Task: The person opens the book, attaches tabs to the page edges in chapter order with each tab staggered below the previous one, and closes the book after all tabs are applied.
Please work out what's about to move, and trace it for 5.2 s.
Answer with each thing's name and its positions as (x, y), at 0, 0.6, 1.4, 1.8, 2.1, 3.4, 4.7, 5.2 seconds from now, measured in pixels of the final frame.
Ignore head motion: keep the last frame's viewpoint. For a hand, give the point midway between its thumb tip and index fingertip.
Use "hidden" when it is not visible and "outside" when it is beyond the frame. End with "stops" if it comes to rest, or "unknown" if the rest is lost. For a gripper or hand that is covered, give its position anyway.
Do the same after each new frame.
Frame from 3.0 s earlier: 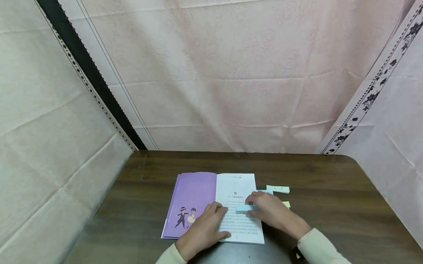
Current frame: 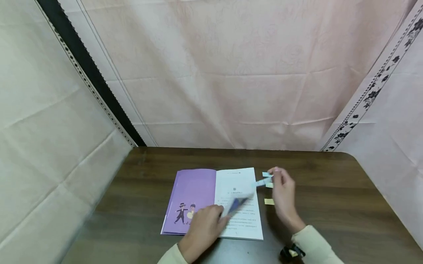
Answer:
left hand: (225, 219) (194, 229) (215, 230) (223, 225) (223, 226) (228, 214) (182, 202) (184, 195)
right hand: (268, 170) (211, 205) (211, 198) (209, 193) (221, 187) (242, 173) (207, 214) (213, 213)

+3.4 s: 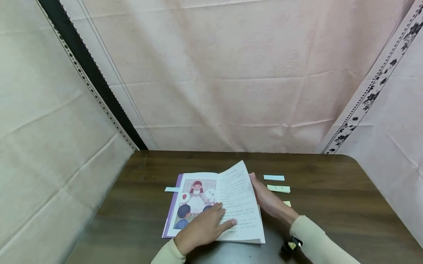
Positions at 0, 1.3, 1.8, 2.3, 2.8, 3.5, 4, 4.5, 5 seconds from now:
left hand: (230, 216) (184, 205) (186, 198) (212, 208) (213, 207) (213, 207) (212, 208) (213, 208) (218, 209)
right hand: (244, 175) (209, 217) (214, 215) (217, 216) (238, 194) (242, 183) (241, 183) (241, 183) (244, 171)

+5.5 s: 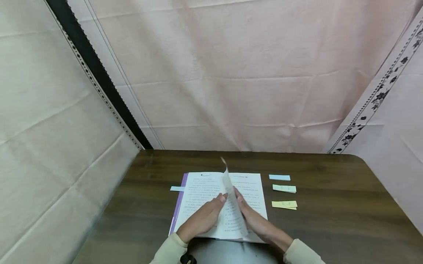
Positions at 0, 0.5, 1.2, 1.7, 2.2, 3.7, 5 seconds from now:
left hand: (224, 195) (215, 181) (186, 201) (183, 205) (212, 207) (218, 208) (227, 208)
right hand: (234, 191) (220, 204) (216, 216) (218, 213) (218, 212) (246, 181) (253, 170)

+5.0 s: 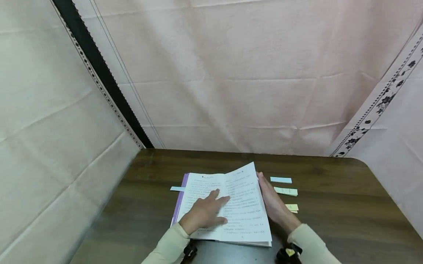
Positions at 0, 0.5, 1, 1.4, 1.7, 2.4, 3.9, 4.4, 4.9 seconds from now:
green sticky tab pad: (286, 191) (286, 191) (286, 191) (286, 191) (286, 191) (286, 191) (286, 191) (282, 190) (278, 189)
left hand: (227, 209) (232, 212) (234, 197) (207, 188) (195, 188) (182, 204) (218, 207) stops
right hand: (254, 172) (250, 190) (236, 194) (227, 202) (221, 207) (215, 212) (229, 206) (261, 189) (276, 190)

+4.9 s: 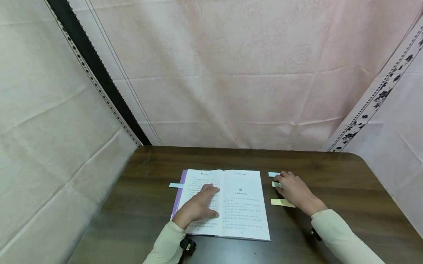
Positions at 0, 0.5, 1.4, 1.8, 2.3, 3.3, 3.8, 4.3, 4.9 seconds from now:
green sticky tab pad: (277, 185) (270, 184) (235, 216) (235, 216) (235, 216) (236, 215) (244, 216) stops
single green sticky tab: hidden hidden hidden hidden hidden (236, 212) (265, 197) stops
left hand: (217, 203) (217, 203) (219, 201) (224, 209) (227, 214) (234, 216) stops
right hand: (274, 186) (270, 186) (235, 216) (234, 217) (237, 216) (240, 214) (261, 198) stops

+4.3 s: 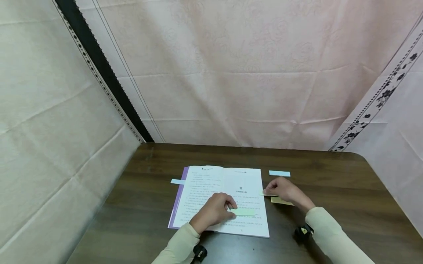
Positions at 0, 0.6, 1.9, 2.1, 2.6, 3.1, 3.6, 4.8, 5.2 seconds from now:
green sticky tab pad: (244, 212) (243, 212) (240, 212) (239, 212) (241, 212) (258, 199) (276, 184) hidden hidden
right hand: (264, 194) (262, 194) (242, 214) (242, 212) (243, 213) (259, 201) (275, 187) (256, 176) (249, 179)

